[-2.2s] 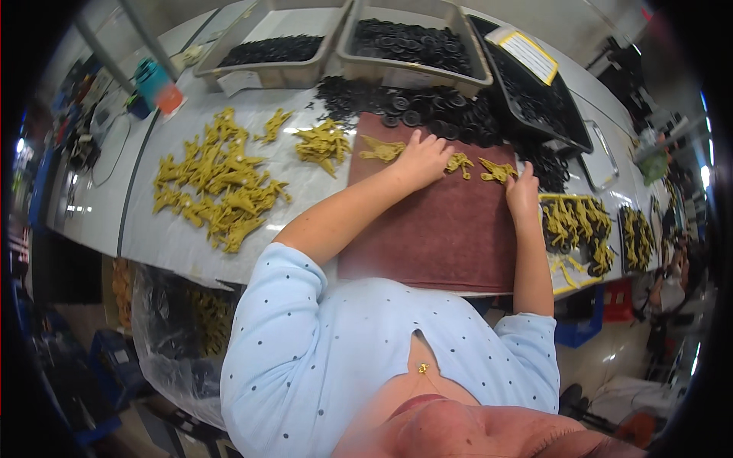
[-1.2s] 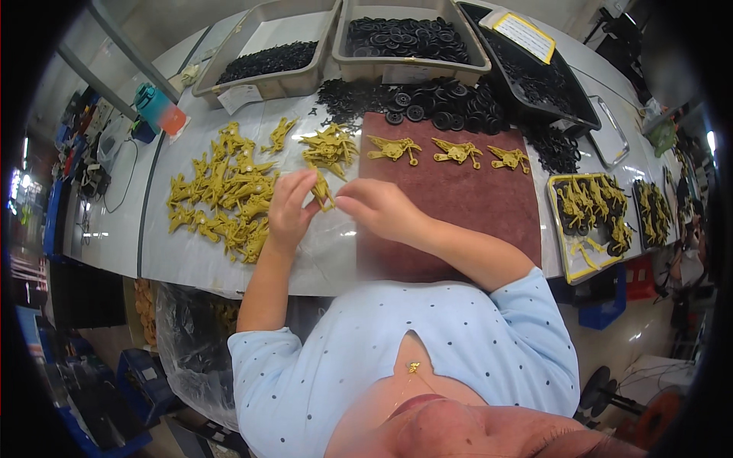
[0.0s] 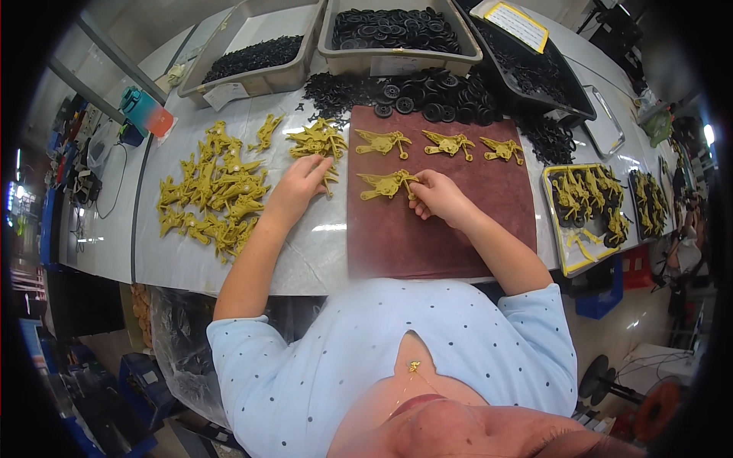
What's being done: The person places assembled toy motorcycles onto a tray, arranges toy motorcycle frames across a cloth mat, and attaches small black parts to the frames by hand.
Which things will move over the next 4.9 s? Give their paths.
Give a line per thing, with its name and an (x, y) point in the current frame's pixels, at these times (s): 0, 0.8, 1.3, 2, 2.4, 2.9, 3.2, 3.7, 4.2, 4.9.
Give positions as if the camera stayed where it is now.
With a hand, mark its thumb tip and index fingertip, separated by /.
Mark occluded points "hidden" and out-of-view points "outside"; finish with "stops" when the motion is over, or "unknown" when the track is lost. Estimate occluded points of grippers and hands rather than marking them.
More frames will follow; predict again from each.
yellow toy motorcycle frame: hidden (256, 192) (304, 187) (392, 190) (392, 235) (388, 240) (427, 199) (451, 178) stops
yellow toy motorcycle frame: hidden hidden hidden hidden hidden hidden hidden hidden (247, 179) (390, 201)
yellow motorcycle frame half: (324, 177) (341, 176) (341, 176) (341, 176) (341, 176) (341, 176) (341, 176) hidden hidden hidden
yellow motorcycle frame half: hidden hidden hidden hidden hidden hidden (293, 193) (311, 169) (306, 174) (306, 174)
left hand: (324, 186)/(331, 160) (263, 210)/(255, 184) (308, 203)/(298, 158) (408, 210)/(382, 163) (416, 257)/(391, 203) (412, 257)/(392, 214) (316, 199)/(304, 167) (325, 198)/(316, 150) (245, 196)/(251, 173) (391, 227)/(396, 188)
right hand: (411, 186)/(410, 190) (400, 205)/(408, 170) (371, 194)/(362, 200) (394, 217)/(382, 187) (402, 239)/(386, 221) (400, 239)/(400, 252) (445, 208)/(444, 215) (473, 179)/(476, 180) (465, 193)/(482, 163) (400, 216)/(395, 222)

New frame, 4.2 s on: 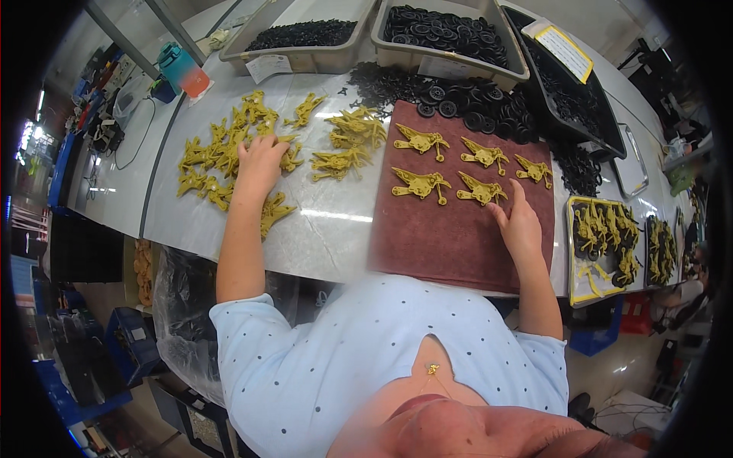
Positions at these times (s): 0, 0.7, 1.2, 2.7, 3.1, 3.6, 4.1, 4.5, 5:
yellow toy motorcycle frame: (278, 152) (424, 199) (451, 224) (533, 208) stops
yellow toy motorcycle frame: hidden hidden hidden (280, 153) (309, 143) (410, 226) stops
yellow toy motorcycle frame: hidden hidden hidden hidden hidden (272, 214) (273, 203) (309, 200) (432, 184)
left hand: (274, 169)/(284, 147) (420, 225)/(431, 188) (454, 241)/(457, 204) (277, 168)/(287, 146) (320, 157)/(313, 129) (369, 202)/(357, 175) (283, 214)/(283, 198) (302, 196)/(312, 171) (384, 220)/(414, 212)
right hand: (492, 206)/(514, 180) (431, 216)/(425, 222) (449, 233)/(447, 242) (539, 221)/(551, 213) (491, 210)/(489, 197) (427, 229)/(432, 215) (427, 234)/(450, 196) (397, 205)/(389, 200) (422, 209)/(411, 221)

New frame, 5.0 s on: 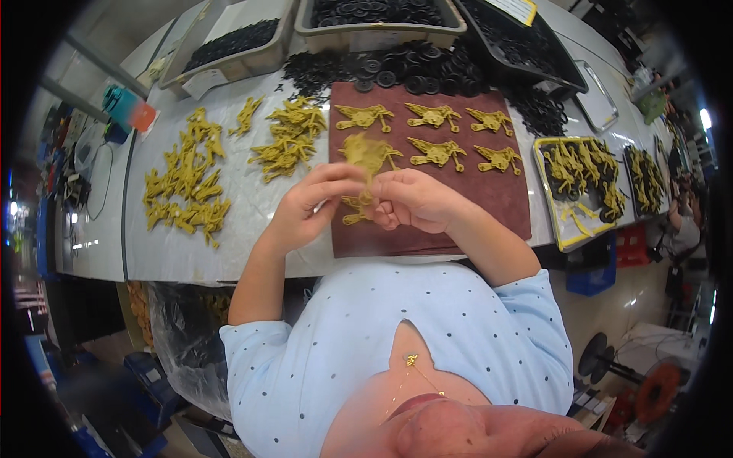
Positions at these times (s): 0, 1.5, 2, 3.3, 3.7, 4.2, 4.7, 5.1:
yellow toy motorcycle frame: (365, 157) (433, 176) (442, 199) (439, 203) (469, 195) stops
yellow toy motorcycle frame: hidden hidden hidden (203, 133) (377, 191) (428, 192) (434, 202) (459, 181)
yellow motorcycle frame half: hidden (311, 163) (272, 151) hidden hidden hidden hidden hidden
left hand: (335, 206)/(362, 190) (308, 167)/(316, 133) (319, 163)/(305, 122) (189, 149)/(185, 138) (339, 187)/(349, 189) (413, 210)/(410, 169) (431, 230)/(422, 177) (332, 162)/(345, 134)
right hand: (371, 185)/(364, 200) (437, 194)/(434, 192) (462, 206)/(459, 209) (455, 196)/(456, 179) (405, 199)/(391, 207) (428, 205)/(410, 211) (426, 221)/(415, 221) (457, 204)/(443, 202)

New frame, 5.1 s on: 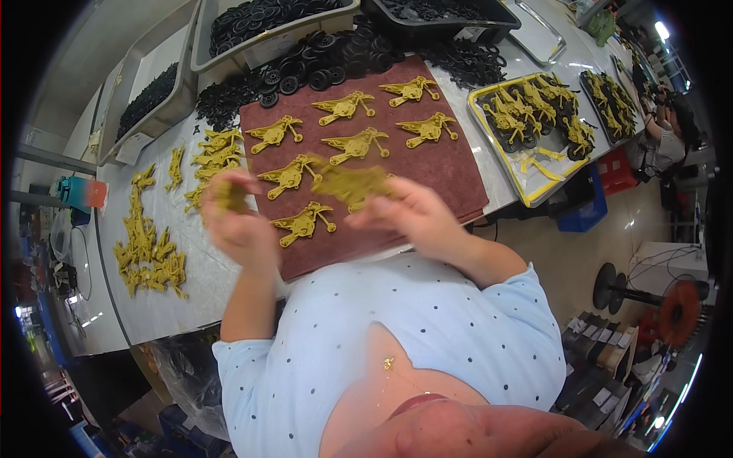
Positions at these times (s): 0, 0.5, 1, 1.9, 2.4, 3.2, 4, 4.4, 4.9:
yellow toy motorcycle frame: (353, 183) (440, 175) (437, 178) (445, 179) stops
yellow motorcycle frame half: (233, 197) (217, 179) hidden hidden hidden hidden hidden hidden hidden
small black plastic part: hidden hidden hidden (453, 54) (467, 42) (437, 55) (414, 72) (409, 76) (406, 79)
left hand: (226, 209)/(236, 173) (225, 186)/(199, 165) (368, 207)/(372, 175) (368, 218)/(372, 185) (389, 134)/(397, 121) (412, 92)/(408, 82) (420, 121)/(412, 98) stops
right hand: (373, 201)/(360, 201) (461, 166)/(461, 178) (457, 176)/(468, 167) (454, 55)/(453, 50) (470, 39)/(466, 39) (444, 63)/(439, 56) (417, 71)/(412, 68) (422, 76)/(409, 75) (422, 78)/(409, 76)

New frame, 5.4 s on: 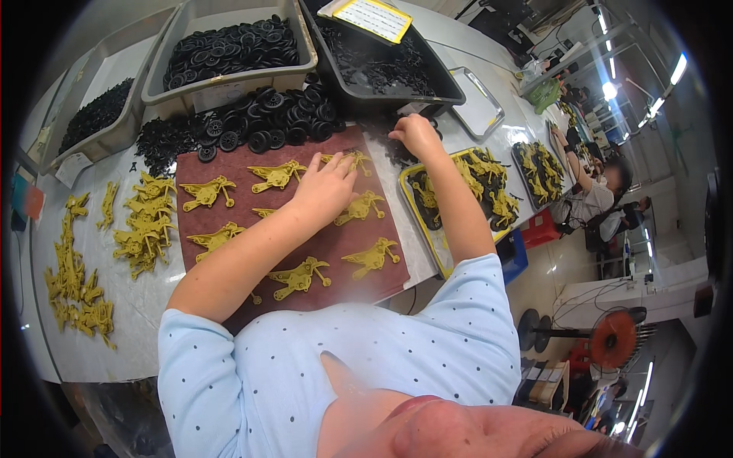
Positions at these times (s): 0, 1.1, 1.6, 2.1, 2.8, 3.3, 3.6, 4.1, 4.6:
small black plastic part: hidden (382, 128) (287, 153) (288, 159) stops
left hand: (353, 196)/(352, 170) (286, 207)/(284, 177) stops
right hand: (394, 134)/(397, 130) (392, 134)/(384, 121) (298, 151)/(294, 148) (303, 154)/(297, 152) (293, 162)/(298, 155) (301, 155)/(297, 159) (290, 164)/(295, 157) (382, 133)/(377, 128) (380, 120)/(378, 117)

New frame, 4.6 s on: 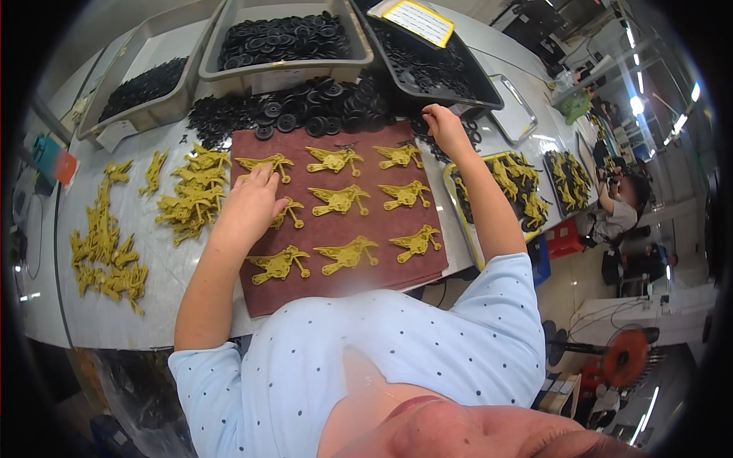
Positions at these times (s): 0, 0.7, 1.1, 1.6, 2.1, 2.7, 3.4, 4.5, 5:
small black plastic part: (424, 118) (271, 149) (271, 151) (270, 152) (269, 152) (270, 152) (268, 155) (275, 151) (275, 151)
right hand: (426, 118)/(424, 115) (282, 149)/(280, 145) (282, 151)/(285, 146) (284, 150)/(281, 147) (275, 156)/(282, 151) (276, 155)/(284, 150) (275, 155)/(283, 148) (433, 139)/(431, 135) (430, 129)/(433, 126)

